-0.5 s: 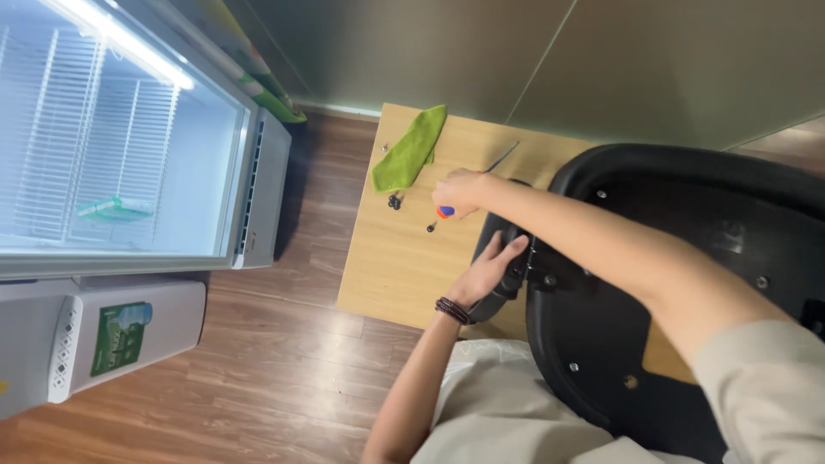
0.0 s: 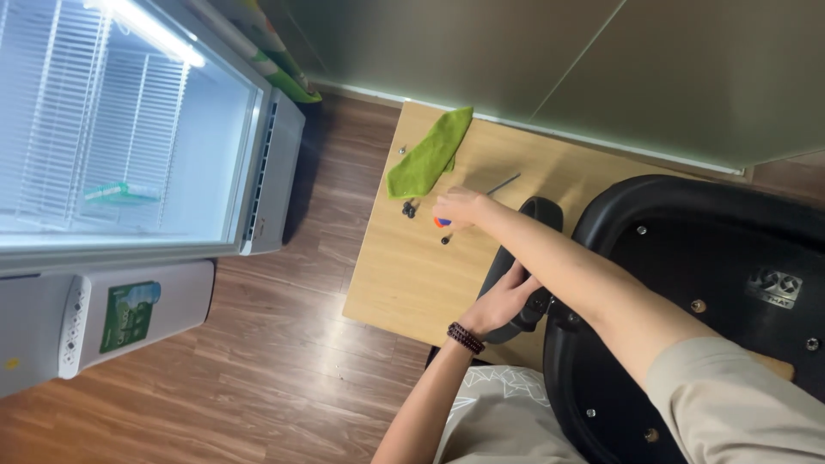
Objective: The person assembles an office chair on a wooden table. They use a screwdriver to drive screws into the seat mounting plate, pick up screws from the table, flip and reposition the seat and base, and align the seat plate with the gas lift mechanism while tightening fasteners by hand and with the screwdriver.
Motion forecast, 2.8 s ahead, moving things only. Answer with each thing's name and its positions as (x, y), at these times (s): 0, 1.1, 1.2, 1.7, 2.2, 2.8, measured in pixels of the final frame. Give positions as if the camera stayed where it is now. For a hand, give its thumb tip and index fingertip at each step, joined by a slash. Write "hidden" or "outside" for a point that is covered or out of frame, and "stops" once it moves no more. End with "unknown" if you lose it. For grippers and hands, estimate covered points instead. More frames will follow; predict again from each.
orange and blue screwdriver: (472, 204) (473, 195) (474, 195) (521, 167) (631, 274) (712, 191)
black office chair seat with armrests: (715, 329) (721, 321) (722, 322) (722, 344) (723, 351) (704, 348)
left hand: (545, 274)/(542, 252) (548, 274)/(546, 255) (547, 273)/(546, 255) (545, 265)/(518, 251) (538, 258)/(521, 247) (529, 260)/(506, 251)
right hand: (452, 224)/(445, 216) (446, 221)/(443, 220) (445, 224)/(441, 220) (499, 194)/(500, 162) (599, 283)/(614, 228) (681, 221)/(697, 173)

